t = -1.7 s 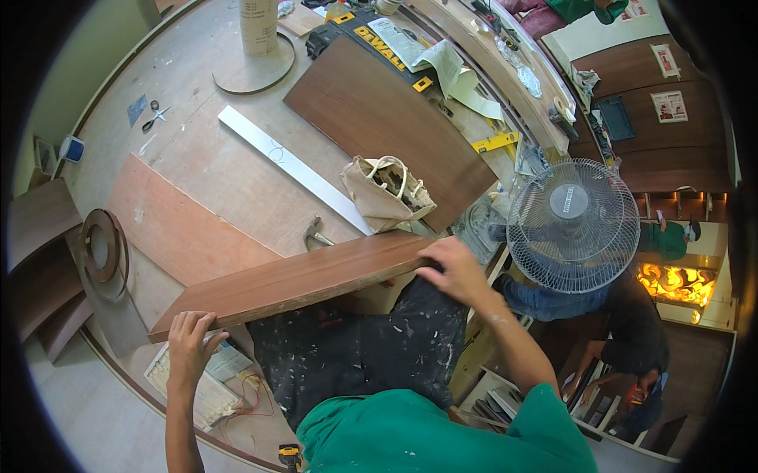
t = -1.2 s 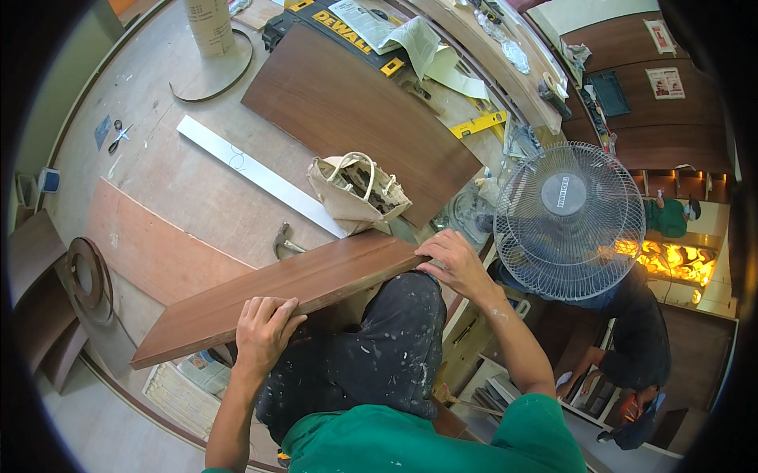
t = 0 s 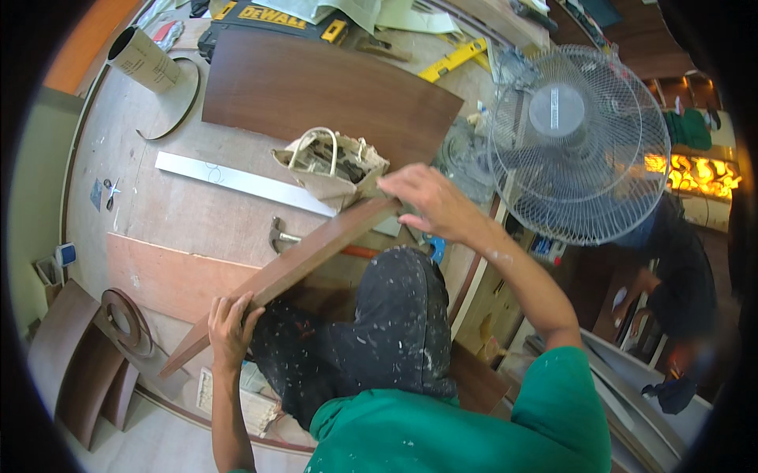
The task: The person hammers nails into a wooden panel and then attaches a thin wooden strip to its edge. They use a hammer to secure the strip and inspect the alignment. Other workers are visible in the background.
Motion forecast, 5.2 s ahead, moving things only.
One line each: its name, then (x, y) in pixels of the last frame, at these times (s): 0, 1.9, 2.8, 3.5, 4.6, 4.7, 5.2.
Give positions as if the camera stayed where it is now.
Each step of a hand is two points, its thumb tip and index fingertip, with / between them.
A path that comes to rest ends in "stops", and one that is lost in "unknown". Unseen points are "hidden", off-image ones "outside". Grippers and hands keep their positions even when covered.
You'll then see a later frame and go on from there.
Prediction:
long brown laminated wooden panel: (290, 266) (235, 313) (225, 315) (235, 315) (228, 319) (226, 319) (236, 317)
left hand: (260, 309)/(248, 293) (209, 330)/(201, 321) (182, 349)/(171, 343) (188, 350)/(179, 347) (177, 361)/(169, 356) (178, 362)/(169, 357) (185, 361)/(176, 357)
right hand: (401, 214)/(388, 190) (243, 308)/(237, 296) (233, 311)/(228, 297) (213, 329)/(213, 319) (213, 329)/(212, 320) (213, 329)/(212, 320) (218, 333)/(215, 323)

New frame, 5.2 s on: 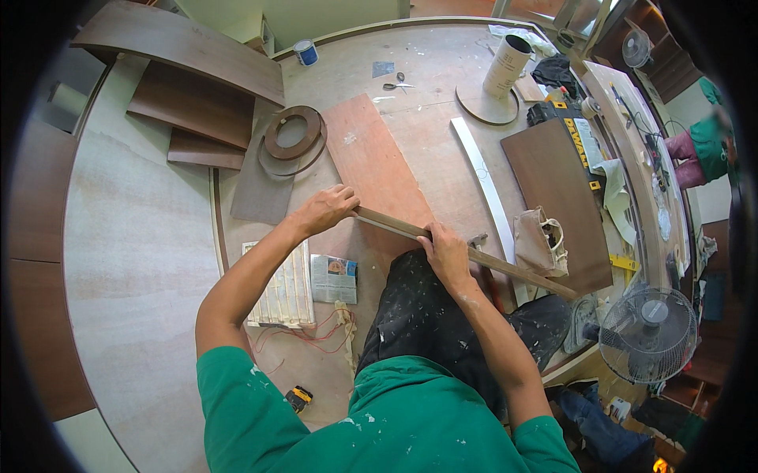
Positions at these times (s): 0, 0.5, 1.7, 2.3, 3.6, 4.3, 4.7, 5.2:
long brown laminated wooden panel: (450, 246) (448, 243) (463, 249) (440, 236) (431, 234) (430, 222) stops
left hand: (355, 216)/(353, 206) (342, 212)/(340, 202) (349, 213)/(349, 195) (339, 201)/(340, 190) (350, 201)/(350, 189) (363, 186)/(361, 177) stops
right hand: (421, 238)/(429, 232) (422, 237)/(430, 233) (417, 237)/(423, 232) (379, 217)/(388, 212) (363, 203)/(369, 195) (368, 189)/(377, 187) stops

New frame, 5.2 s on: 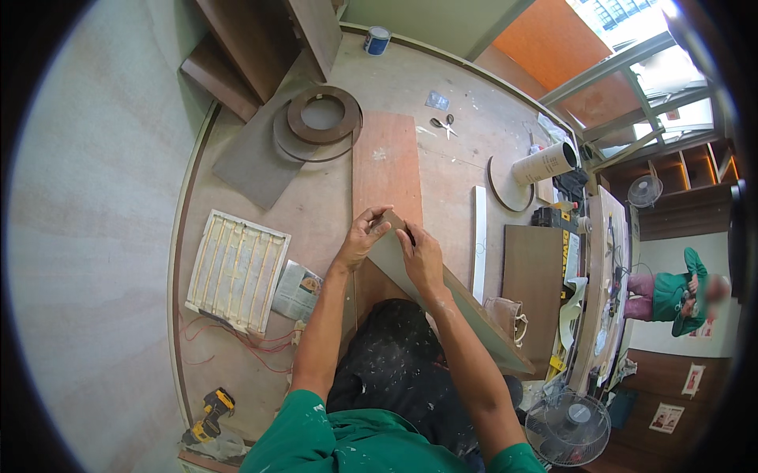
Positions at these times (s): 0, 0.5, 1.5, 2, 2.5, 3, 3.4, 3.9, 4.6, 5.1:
long brown laminated wooden panel: (450, 293) (456, 306) (453, 322) (460, 320) (461, 325) (466, 325) (469, 327) (467, 326) (477, 328) (482, 333)
left hand: (390, 224)/(390, 212) (386, 232)/(386, 216) (412, 296)/(419, 286) (427, 328)/(439, 314) (422, 333)/(436, 321) (443, 347)/(455, 332) (452, 349)/(467, 337) (452, 347)/(464, 336) (467, 337)/(474, 325) (476, 344)/(480, 333)
right hand: (401, 231)/(407, 227) (415, 258)/(421, 254) (455, 335)/(465, 329) (459, 348)/(471, 339) (460, 357)/(472, 347) (461, 357)/(474, 346) (465, 357)/(478, 347) (464, 356)/(478, 347) (501, 369)/(509, 361) (509, 376)/(517, 370)

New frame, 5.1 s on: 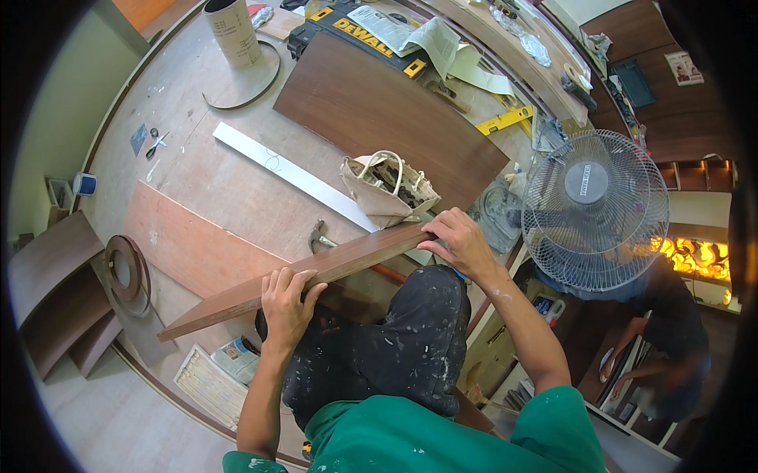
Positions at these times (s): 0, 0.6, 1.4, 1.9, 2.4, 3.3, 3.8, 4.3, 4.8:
long brown laminated wooden panel: (314, 271) (332, 260) (314, 260) (305, 277) (309, 275) (321, 267) (339, 264) (330, 271) (330, 279)
left hand: (323, 285)/(311, 274) (318, 276)/(307, 265) (368, 227)/(351, 233) (291, 285)/(284, 273) (293, 288)/(286, 276) (295, 265)/(288, 256) (338, 258)/(329, 248) (399, 236)/(390, 226) (405, 238)/(394, 230)
right hand: (422, 250)/(428, 229) (428, 214)/(423, 213) (419, 200)/(409, 203) (415, 215)/(419, 205) (410, 241)/(413, 227) (391, 233)/(402, 218) (394, 235)/(403, 214) (410, 231)/(411, 210) (414, 238)/(413, 215)

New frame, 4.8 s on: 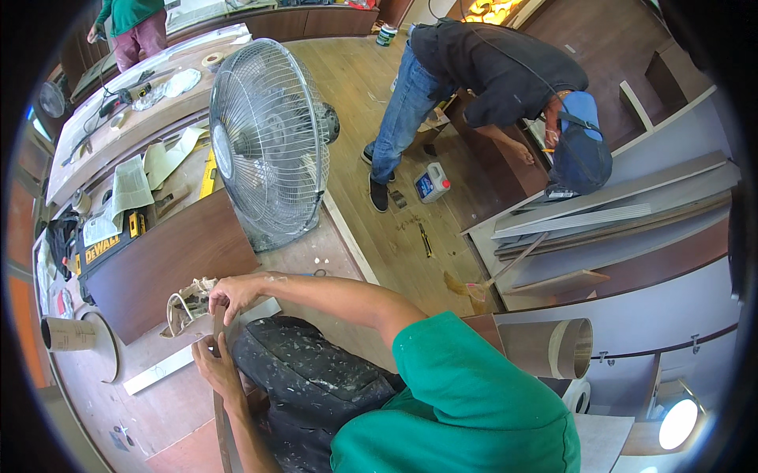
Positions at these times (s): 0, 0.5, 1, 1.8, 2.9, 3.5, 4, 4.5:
long brown laminated wooden panel: (221, 406) (221, 409) (222, 412) (217, 421) (226, 410) (219, 403) (222, 404) (226, 406)
claw hammer with orange handle: hidden hidden hidden hidden hidden (322, 333) (333, 291) (275, 328)
left hand: (218, 337)/(212, 340) (222, 345)/(211, 338) (222, 346)/(213, 340) (222, 402)/(208, 390) (229, 422)/(217, 420) (222, 420)/(214, 419) (220, 411)/(213, 412) (227, 399)/(209, 393)
right hand: (227, 327)/(214, 314) (229, 327)/(218, 319) (224, 321)/(222, 318) (225, 336)/(221, 330) (279, 352)/(280, 349) (327, 340)/(327, 331) (357, 326)/(360, 317) (285, 351)/(281, 344)

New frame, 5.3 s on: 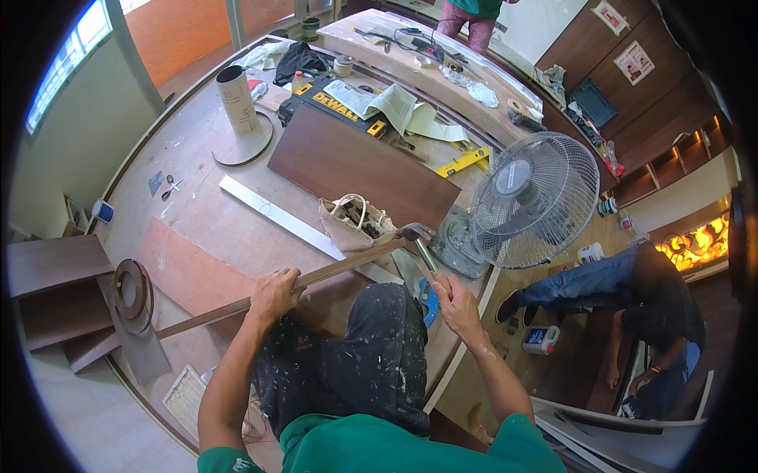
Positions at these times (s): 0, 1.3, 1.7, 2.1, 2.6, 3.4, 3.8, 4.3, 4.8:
long brown laminated wooden panel: (302, 280) (289, 287) (291, 285) (289, 285) (286, 285) (302, 285) (293, 288) (290, 297) (294, 290)
claw hammer with orange handle: (432, 270) (421, 276) (440, 269) (419, 272) (403, 272) (398, 337) (398, 341) (396, 384) (416, 431)
right hand: (436, 284)/(443, 288) (425, 288)/(435, 287) (438, 284)/(447, 287) (423, 288)/(434, 286) (413, 283)/(421, 275) (395, 340)/(409, 343) (401, 331)/(411, 339) (400, 371)/(409, 358) (421, 416)/(432, 409)

